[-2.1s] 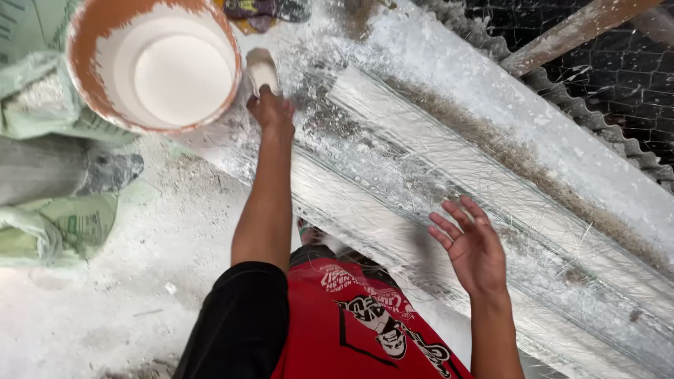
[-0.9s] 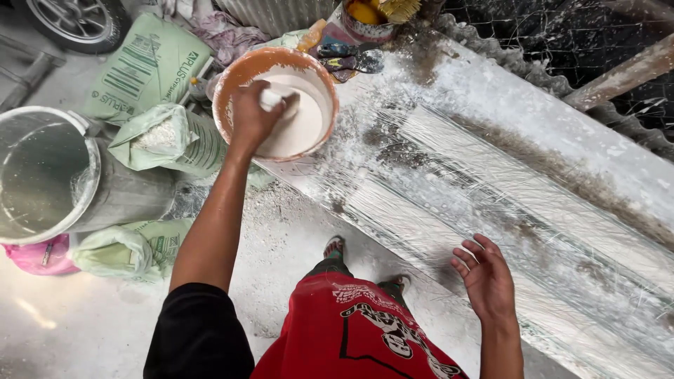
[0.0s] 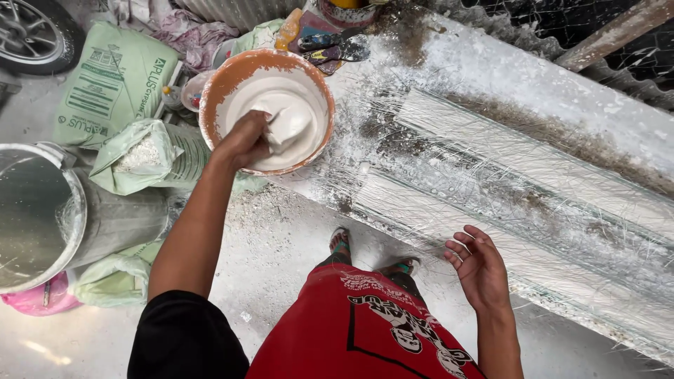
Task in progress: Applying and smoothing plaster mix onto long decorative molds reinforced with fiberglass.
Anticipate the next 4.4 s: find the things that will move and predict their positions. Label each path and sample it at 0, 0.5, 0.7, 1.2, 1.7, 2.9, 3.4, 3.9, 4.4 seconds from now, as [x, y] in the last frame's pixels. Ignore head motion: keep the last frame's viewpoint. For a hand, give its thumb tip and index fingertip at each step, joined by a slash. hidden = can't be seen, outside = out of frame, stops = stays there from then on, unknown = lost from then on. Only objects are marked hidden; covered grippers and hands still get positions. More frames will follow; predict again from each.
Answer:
small white plastic scoop: [286, 124] [325, 73] [390, 76] [414, 95] [411, 101] [638, 184] outside outside outside
left hand: [268, 124]/[274, 120] [299, 82]/[302, 69] [364, 75]/[362, 68] [402, 86]/[401, 82] [403, 94]/[399, 83] [639, 185]/[639, 169] outside outside outside
right hand: [479, 239]/[467, 228] [534, 245]/[518, 233] [567, 258]/[552, 247] [582, 287]/[569, 275] [560, 287]/[550, 275] outside outside outside outside

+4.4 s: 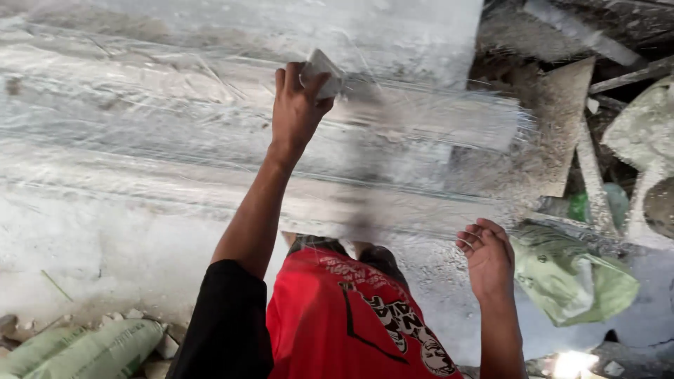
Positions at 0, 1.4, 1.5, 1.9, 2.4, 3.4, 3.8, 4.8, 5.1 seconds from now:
small white plastic scoop: [322, 74] [477, 100] [444, 93] [190, 173] [64, 274] outside outside outside outside
left hand: [327, 103]/[327, 77] [498, 107]/[486, 88] [443, 98]/[429, 79] [181, 200]/[185, 184] [35, 299]/[54, 275] outside outside outside outside
right hand: [487, 233]/[481, 223] [536, 247]/[533, 238] [527, 242]/[523, 233] [442, 199]/[434, 193] [161, 222]/[158, 219] outside outside outside outside

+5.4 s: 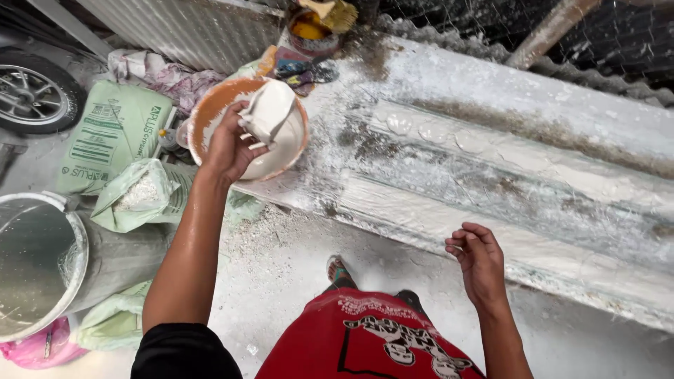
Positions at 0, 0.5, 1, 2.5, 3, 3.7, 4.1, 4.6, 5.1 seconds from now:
small white plastic scoop: [269, 111] [350, 179] [350, 189] outside outside outside outside outside outside
left hand: [245, 116]/[252, 104] [327, 178]/[331, 173] [337, 186]/[333, 177] outside outside outside outside outside outside
right hand: [470, 235]/[464, 226] [522, 294]/[516, 286] [513, 316]/[509, 307] outside outside outside outside outside outside

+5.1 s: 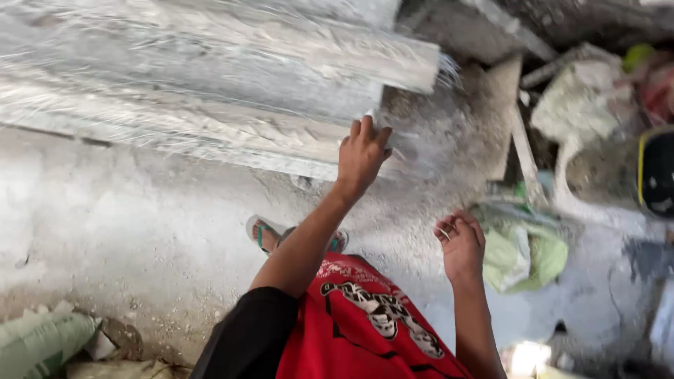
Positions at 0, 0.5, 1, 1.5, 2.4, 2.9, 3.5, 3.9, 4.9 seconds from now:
small white plastic scoop: [372, 121] [225, 118] outside outside outside outside outside outside outside
left hand: [392, 157]/[390, 133] [239, 123]/[223, 103] [28, 108]/[0, 86] outside outside outside outside outside outside
right hand: [460, 225]/[457, 217] [367, 167]/[361, 161] [130, 130]/[126, 127] outside outside outside outside outside outside

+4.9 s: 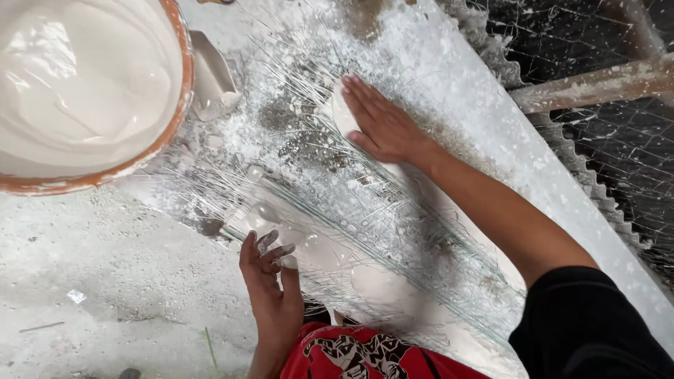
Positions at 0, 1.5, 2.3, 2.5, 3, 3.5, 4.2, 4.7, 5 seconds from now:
left hand: [290, 263]/[252, 234] outside outside outside outside outside outside outside outside
right hand: [347, 132]/[344, 86] [581, 337]/[577, 310] outside/[648, 376] outside outside outside outside outside/[635, 366] [600, 362]/[617, 349]

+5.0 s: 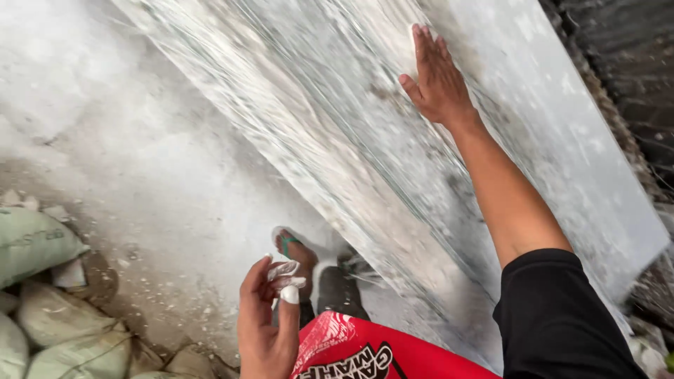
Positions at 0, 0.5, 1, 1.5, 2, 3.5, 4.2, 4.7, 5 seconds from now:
left hand: [292, 292]/[269, 259] [119, 93]/[93, 58] outside outside outside outside outside outside outside
right hand: [400, 76]/[419, 27] outside outside outside outside outside outside outside [258, 93]/[255, 50]

